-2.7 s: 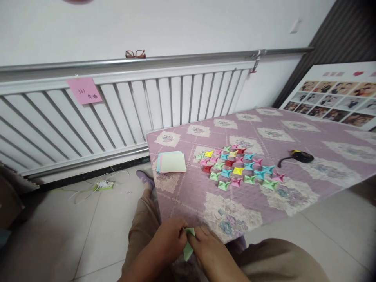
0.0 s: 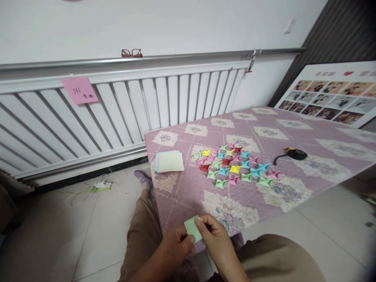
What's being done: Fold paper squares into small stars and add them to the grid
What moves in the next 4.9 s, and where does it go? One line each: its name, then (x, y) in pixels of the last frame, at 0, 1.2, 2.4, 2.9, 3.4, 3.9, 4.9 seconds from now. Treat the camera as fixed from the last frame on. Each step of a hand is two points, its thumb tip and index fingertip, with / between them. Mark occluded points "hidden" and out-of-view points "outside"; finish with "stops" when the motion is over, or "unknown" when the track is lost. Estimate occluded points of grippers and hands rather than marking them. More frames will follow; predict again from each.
light green folded paper square: (193, 230) (195, 229) (195, 218) (195, 217) (193, 218) (194, 218) (196, 216)
left hand: (193, 238)/(195, 246) (189, 238)/(192, 242) (189, 229)/(194, 220) (192, 234)/(198, 224) (195, 236)/(199, 225) (192, 241)/(198, 225) (196, 239)/(201, 226)
right hand: (195, 219)/(196, 228) (199, 215)/(202, 226) (197, 207)/(196, 212) (198, 207)/(199, 208) (191, 205)/(194, 190) (196, 203)/(198, 191) (202, 217)/(198, 219)

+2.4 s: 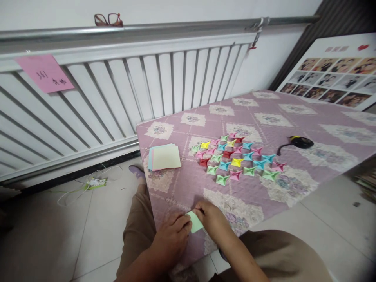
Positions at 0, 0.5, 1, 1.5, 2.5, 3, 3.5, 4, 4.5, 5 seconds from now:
left hand: (188, 234)/(193, 223) (191, 241)/(198, 229) (194, 243)/(198, 229) (192, 249)/(198, 230) (196, 246)/(201, 230) (198, 255)/(198, 233) (192, 236)/(193, 228) (190, 219)/(191, 215) (190, 219)/(191, 218) (190, 218)/(190, 219)
right hand: (196, 209)/(195, 214) (197, 209)/(198, 209) (190, 206)/(192, 189) (195, 204)/(197, 190) (202, 220)/(198, 221) (202, 221)/(197, 220) (204, 218)/(200, 210) (204, 218)/(200, 216) (205, 219)/(204, 221) (202, 220)/(202, 224)

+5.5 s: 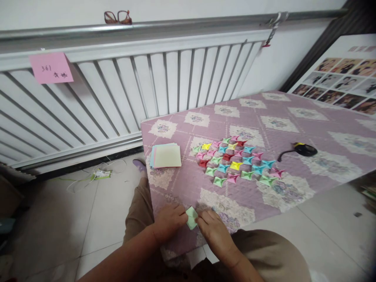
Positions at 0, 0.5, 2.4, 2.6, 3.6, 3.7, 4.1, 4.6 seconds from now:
left hand: (185, 219)/(181, 221) (185, 223)/(185, 222) (179, 226)/(185, 218) (182, 226)/(185, 217) (185, 219)/(187, 215) (185, 219)/(186, 216) (185, 215)/(187, 216) (187, 218)/(184, 223)

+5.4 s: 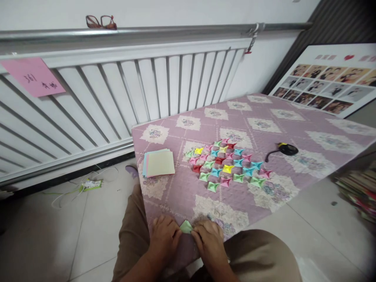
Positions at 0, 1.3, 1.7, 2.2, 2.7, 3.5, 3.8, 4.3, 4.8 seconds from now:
left hand: (178, 228)/(178, 234) (179, 225)/(177, 225) (180, 225)/(179, 224) (186, 233)/(188, 229) (186, 234)/(187, 229) (176, 240)/(180, 230) (176, 239)/(180, 230) (175, 239)/(179, 231) (173, 237)/(179, 230)
right hand: (194, 230)/(193, 234) (192, 226)/(195, 234) (192, 226)/(195, 234) (194, 227)/(195, 230) (194, 242)/(185, 231) (195, 252)/(188, 235) (191, 254)/(188, 234) (193, 250)/(190, 232) (194, 235)/(192, 232)

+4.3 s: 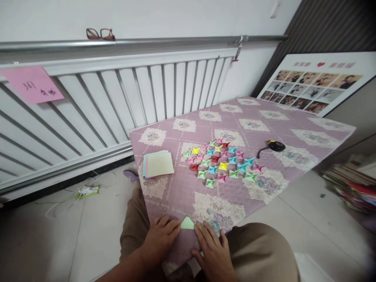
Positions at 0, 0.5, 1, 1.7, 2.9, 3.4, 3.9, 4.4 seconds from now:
light green folded paper square: (187, 224) (186, 224) (185, 224) (184, 222) (183, 238) (182, 238) (181, 234) (184, 249)
left hand: (177, 235)/(181, 227) (175, 234)/(180, 227) (176, 232)/(181, 227) (176, 228)/(183, 220) (176, 235)/(183, 237) (176, 236)/(184, 238) (180, 237)/(186, 235) (178, 241)/(183, 248)
right hand: (195, 244)/(191, 227) (195, 229)/(193, 227) (194, 226)/(189, 225) (192, 224)/(190, 228) (187, 239)/(185, 244) (187, 237)/(186, 243) (188, 237)/(186, 241) (190, 246)/(183, 246)

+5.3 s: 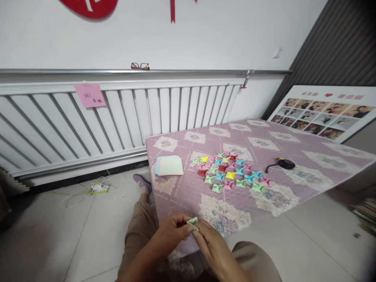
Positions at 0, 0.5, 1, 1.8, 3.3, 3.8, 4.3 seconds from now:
light green folded paper square: (193, 224) (193, 226) (193, 226) (192, 229) (185, 225) stops
left hand: (195, 227)/(195, 228) (192, 224)/(191, 231) (192, 230)/(192, 238) (192, 236)/(192, 242) (183, 229)/(186, 226) (187, 247)/(187, 228) (185, 247)/(186, 227)
right hand: (193, 230)/(187, 235) (195, 221)/(194, 224) (196, 217)/(196, 226) (195, 218)/(195, 231) (190, 222)/(185, 222) stops

